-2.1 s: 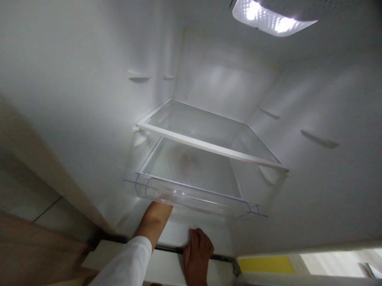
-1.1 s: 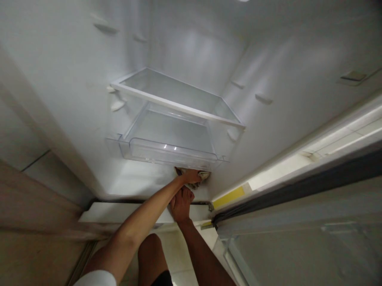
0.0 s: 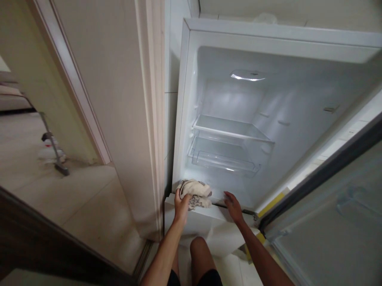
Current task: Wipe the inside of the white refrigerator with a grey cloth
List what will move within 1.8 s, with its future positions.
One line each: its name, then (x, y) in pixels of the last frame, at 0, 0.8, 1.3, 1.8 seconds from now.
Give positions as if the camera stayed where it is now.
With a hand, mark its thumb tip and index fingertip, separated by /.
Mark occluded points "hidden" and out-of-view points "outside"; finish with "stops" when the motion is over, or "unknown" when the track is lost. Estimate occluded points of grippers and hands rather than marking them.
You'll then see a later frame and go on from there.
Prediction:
grey and cream cloth: (195, 193) (215, 204) (215, 226) (202, 213)
left hand: (190, 193)/(185, 185) (212, 220)/(211, 196) (214, 226)/(217, 210) (188, 204)/(194, 199)
right hand: (225, 198)/(224, 192) (219, 210)/(222, 190) (209, 240)/(205, 210) (231, 237)/(235, 198)

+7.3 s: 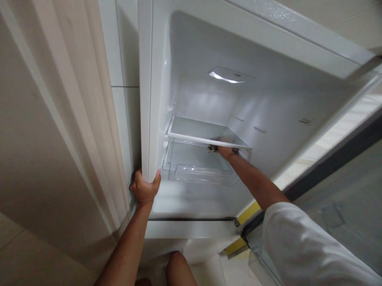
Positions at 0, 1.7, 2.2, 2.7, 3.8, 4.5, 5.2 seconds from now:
grey and cream cloth: (223, 145) (179, 140) (198, 142) (219, 144) (229, 158) (260, 137) (195, 129)
right hand: (219, 143)/(217, 144) (175, 141)/(173, 140) unknown

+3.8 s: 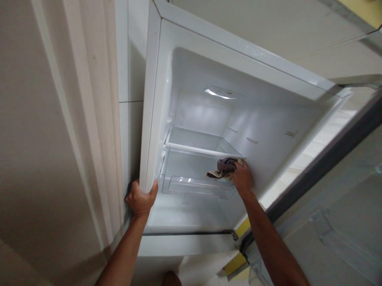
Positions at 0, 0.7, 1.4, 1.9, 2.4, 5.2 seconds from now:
grey and cream cloth: (226, 168) (253, 148) (192, 140) (180, 137) (186, 132) (176, 138)
right hand: (238, 171)/(233, 162) (262, 159)/(262, 150) (189, 134)/(192, 125) (173, 133)/(174, 125) (192, 127)/(190, 125) (176, 134)/(176, 133)

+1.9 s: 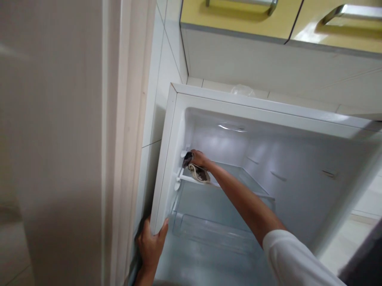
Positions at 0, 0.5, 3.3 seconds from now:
grey and cream cloth: (196, 167) (202, 161) (192, 169)
right hand: (189, 163)/(190, 155) (208, 157)/(206, 154) (192, 164)/(191, 163)

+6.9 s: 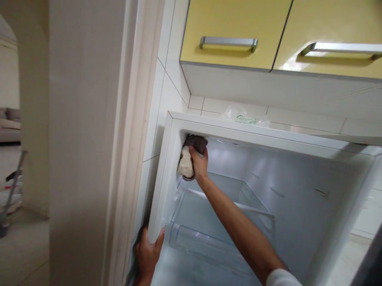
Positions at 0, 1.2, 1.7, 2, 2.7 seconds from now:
grey and cream cloth: (190, 156) (211, 152) (240, 163) (248, 159) (247, 163)
right hand: (192, 148)/(197, 145) (212, 149)/(210, 146) (241, 157)/(241, 158) (254, 150)/(255, 149) (259, 160)/(281, 155)

